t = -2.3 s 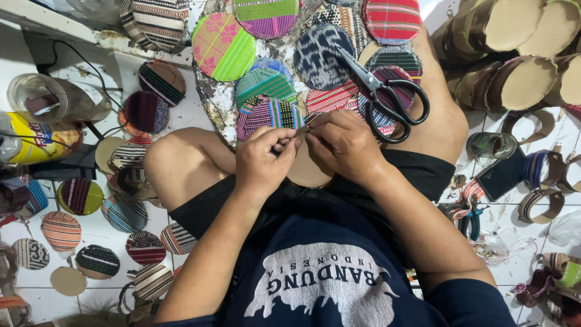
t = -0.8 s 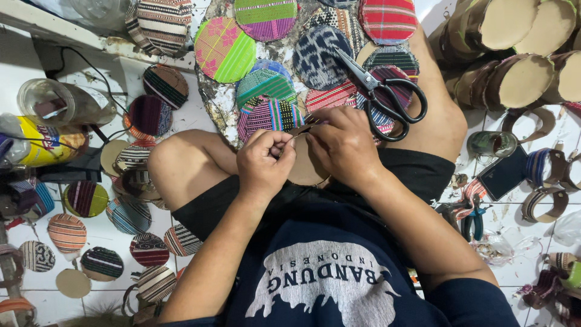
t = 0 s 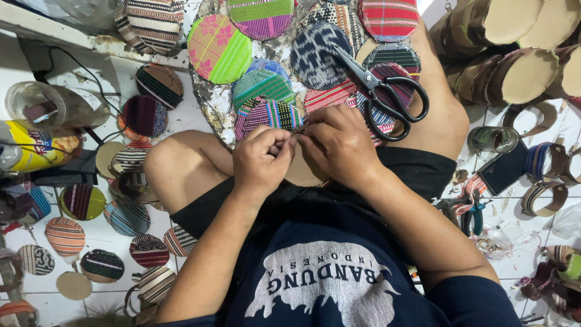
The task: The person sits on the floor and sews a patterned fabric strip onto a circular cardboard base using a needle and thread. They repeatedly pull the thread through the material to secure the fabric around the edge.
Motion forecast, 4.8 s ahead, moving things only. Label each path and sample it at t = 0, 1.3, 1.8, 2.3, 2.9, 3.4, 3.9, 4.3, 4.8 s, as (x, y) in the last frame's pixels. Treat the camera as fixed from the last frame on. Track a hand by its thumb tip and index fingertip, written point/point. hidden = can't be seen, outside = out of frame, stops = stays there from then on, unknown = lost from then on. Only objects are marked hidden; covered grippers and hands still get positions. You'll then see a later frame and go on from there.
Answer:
round cardboard base with fabric strip rim: (305, 161) (307, 165) (307, 166) (307, 166) (307, 165) (309, 170) (313, 168) (316, 159) (321, 169)
left hand: (289, 140)/(291, 136) (295, 142)/(298, 135) (294, 142)/(298, 134) (296, 142)/(298, 136) (295, 142)/(297, 138) (296, 145)/(296, 142) (301, 146)/(301, 144) (295, 142)/(295, 141) (300, 158)/(298, 156)
right hand: (302, 137)/(308, 135) (306, 141)/(312, 139) (312, 141)/(316, 139) (307, 145)/(312, 142) (310, 142)/(315, 144) (308, 144)/(316, 146) (306, 147)/(314, 146) (326, 144)/(328, 135) (334, 158)/(334, 153)

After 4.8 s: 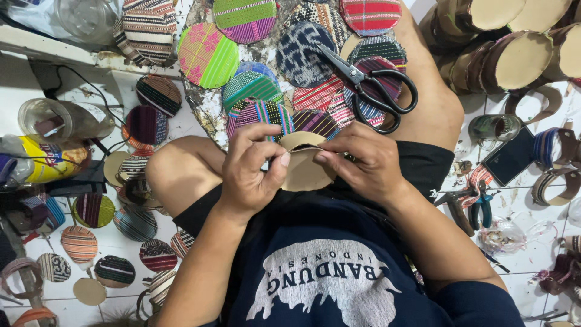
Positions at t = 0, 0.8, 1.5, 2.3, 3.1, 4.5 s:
round cardboard base with fabric strip rim: (305, 163) (315, 179) (320, 184) (323, 192) (328, 191) (321, 198)
left hand: (283, 153)/(282, 151) (300, 174)/(295, 173) (309, 185)/(304, 184) (315, 194)/(310, 191) (327, 197)/(323, 189) (313, 189)/(309, 182)
right hand: (318, 151)/(318, 147) (325, 170)/(325, 161) (323, 178)/(323, 167) (328, 185)/(327, 172) (334, 188)/(332, 178) (328, 188)/(322, 177)

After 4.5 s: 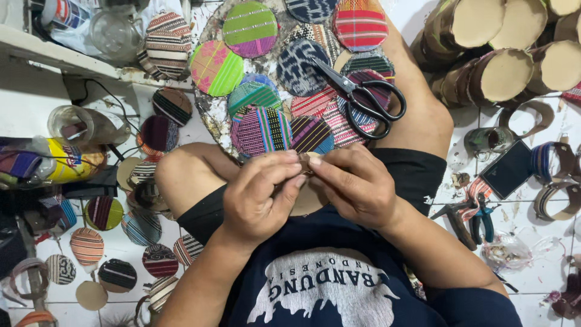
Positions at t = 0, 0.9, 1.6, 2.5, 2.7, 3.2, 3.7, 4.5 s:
round cardboard base with fabric strip rim: (309, 183) (312, 186) (311, 180) (312, 181) (313, 180) (314, 180) (317, 170) (312, 172)
left hand: (301, 175)/(298, 168) (307, 178)/(304, 172) (299, 173)/(297, 167) (311, 183)/(305, 162) (306, 181)/(306, 175) (312, 175)/(311, 165) (316, 168)/(314, 164) (305, 177)/(302, 167)
right hand: (316, 175)/(309, 163) (322, 177)/(317, 161) (330, 170)/(327, 156) (324, 182)/(315, 168) (326, 178)/(320, 165) stops

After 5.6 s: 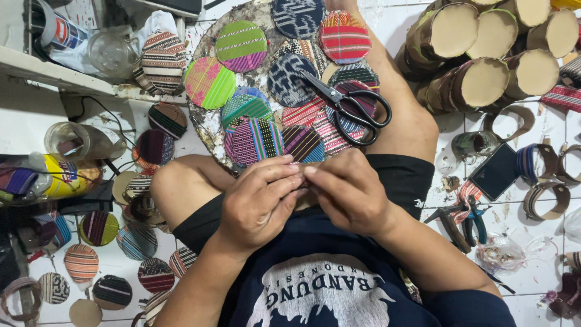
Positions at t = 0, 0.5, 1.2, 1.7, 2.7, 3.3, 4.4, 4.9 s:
round cardboard base with fabric strip rim: (304, 184) (309, 197) (306, 184) (302, 185) (308, 194) (302, 183) (308, 184) (301, 182)
left hand: (300, 188)/(302, 181) (312, 192)/(312, 189) (303, 187)/(303, 178) (299, 185)/(288, 166) (307, 191)/(310, 188) (298, 184)/(297, 179) (306, 188)/(306, 181) (293, 181)/(289, 171)
right hand: (316, 188)/(307, 174) (315, 192)/(311, 187) (317, 185)/(307, 173) (320, 181)/(314, 173) (312, 190)/(312, 189) (312, 183)/(307, 171) (314, 188)/(312, 179) (318, 175)/(313, 165)

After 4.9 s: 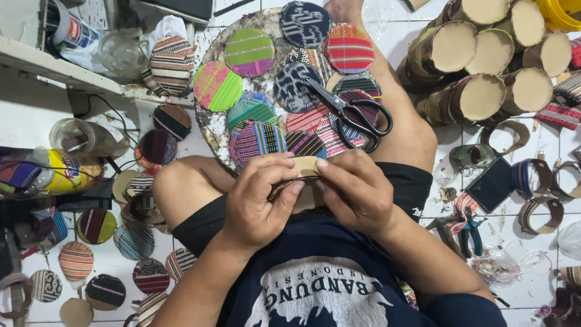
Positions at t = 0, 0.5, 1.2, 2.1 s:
round cardboard base with fabric strip rim: (306, 183) (313, 193) (310, 183) (308, 188)
left hand: (298, 182)/(294, 172) (310, 191)/(309, 184) (302, 186)/(296, 177) (304, 186)/(304, 180)
right hand: (323, 177)/(318, 167) (317, 191)/(315, 187) (320, 178)/(319, 172) (315, 185)/(311, 175)

